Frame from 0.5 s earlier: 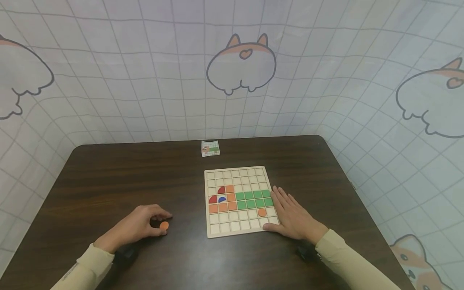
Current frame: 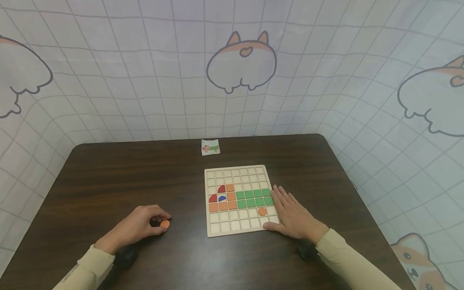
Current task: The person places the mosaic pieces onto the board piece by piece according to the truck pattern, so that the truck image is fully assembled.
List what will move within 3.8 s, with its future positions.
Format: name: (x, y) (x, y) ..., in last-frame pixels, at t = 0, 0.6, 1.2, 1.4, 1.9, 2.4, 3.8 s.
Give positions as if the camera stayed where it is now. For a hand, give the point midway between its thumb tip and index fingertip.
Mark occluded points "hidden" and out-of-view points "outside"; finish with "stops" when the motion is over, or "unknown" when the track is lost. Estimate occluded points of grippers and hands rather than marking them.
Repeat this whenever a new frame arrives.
orange round mosaic piece: (165, 224) (175, 220) (189, 216) (195, 214) (208, 213) (220, 214) (224, 216)
left hand: (171, 221) (180, 217) (194, 214) (200, 212) (212, 211) (223, 212) (227, 213)

